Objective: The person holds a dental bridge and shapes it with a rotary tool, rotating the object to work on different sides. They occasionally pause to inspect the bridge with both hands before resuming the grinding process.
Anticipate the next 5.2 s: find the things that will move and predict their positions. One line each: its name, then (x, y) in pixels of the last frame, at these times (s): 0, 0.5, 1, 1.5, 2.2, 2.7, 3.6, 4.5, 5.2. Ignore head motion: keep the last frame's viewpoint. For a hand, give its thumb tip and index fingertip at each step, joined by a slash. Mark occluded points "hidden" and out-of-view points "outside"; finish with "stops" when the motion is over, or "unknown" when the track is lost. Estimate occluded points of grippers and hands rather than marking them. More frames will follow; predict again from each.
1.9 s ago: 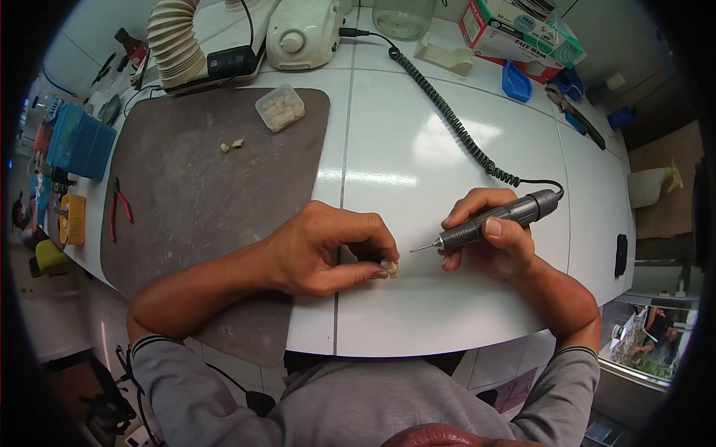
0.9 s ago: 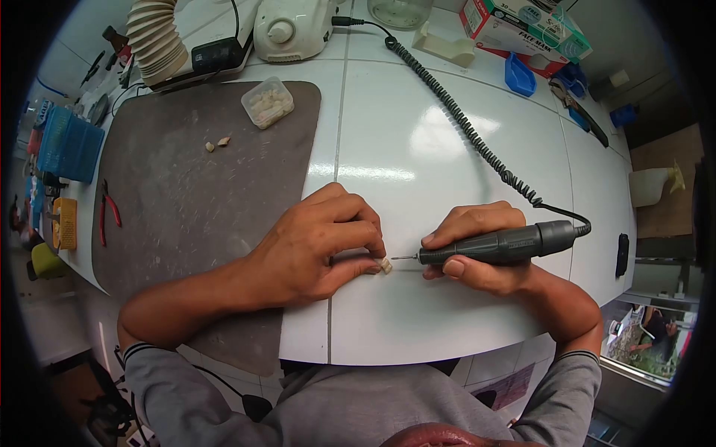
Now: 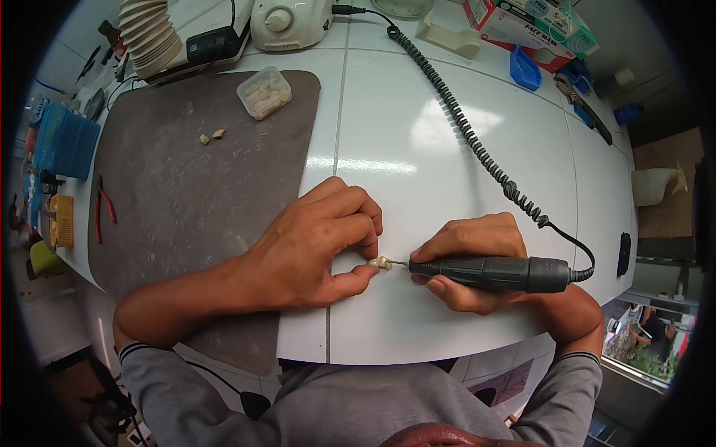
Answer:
dark gray rotary handpiece: (492, 273) (489, 273) (487, 275) (499, 255) (490, 275) (489, 276) (488, 276) (485, 279) (483, 280)
right hand: (432, 281)/(419, 261) (430, 281)/(416, 262) (429, 283)/(416, 262) (441, 272)/(429, 246) (434, 283)/(420, 264) (433, 287)/(421, 262) (432, 288)/(419, 262) stops

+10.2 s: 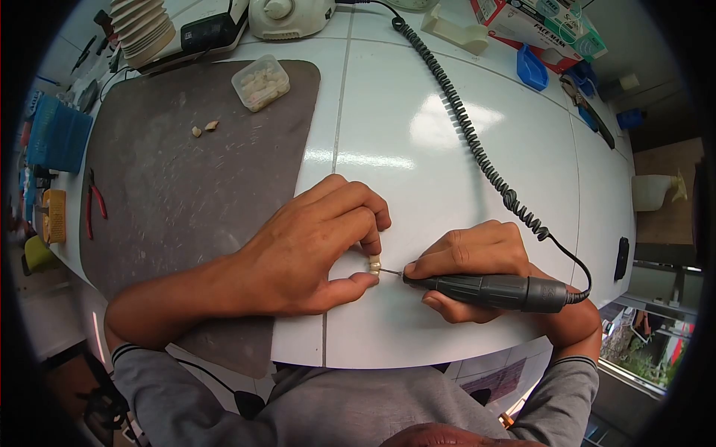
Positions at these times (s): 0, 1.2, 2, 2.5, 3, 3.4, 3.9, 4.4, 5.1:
ivory dental bridge: (375, 265) (376, 265) hidden hidden (374, 264) (380, 246) (380, 244) (378, 249) (377, 253)
dark gray rotary handpiece: (487, 291) hidden (478, 296) (478, 295) (498, 273) (519, 240) (511, 248) (495, 267) (492, 268)

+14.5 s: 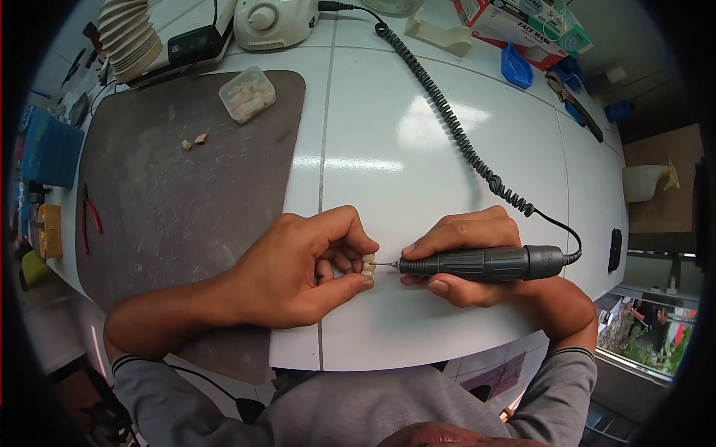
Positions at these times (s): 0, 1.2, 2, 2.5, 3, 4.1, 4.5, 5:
dark gray rotary handpiece: (481, 264) (477, 274) (473, 276) (488, 250) (488, 258) (480, 272) stops
right hand: (427, 288)/(409, 256) (425, 293)/(406, 261) (418, 299)/(404, 261) (443, 271)/(421, 240) (440, 281)/(418, 250) (429, 299)/(410, 262) (425, 297)/(407, 256) (421, 304)/(409, 256)

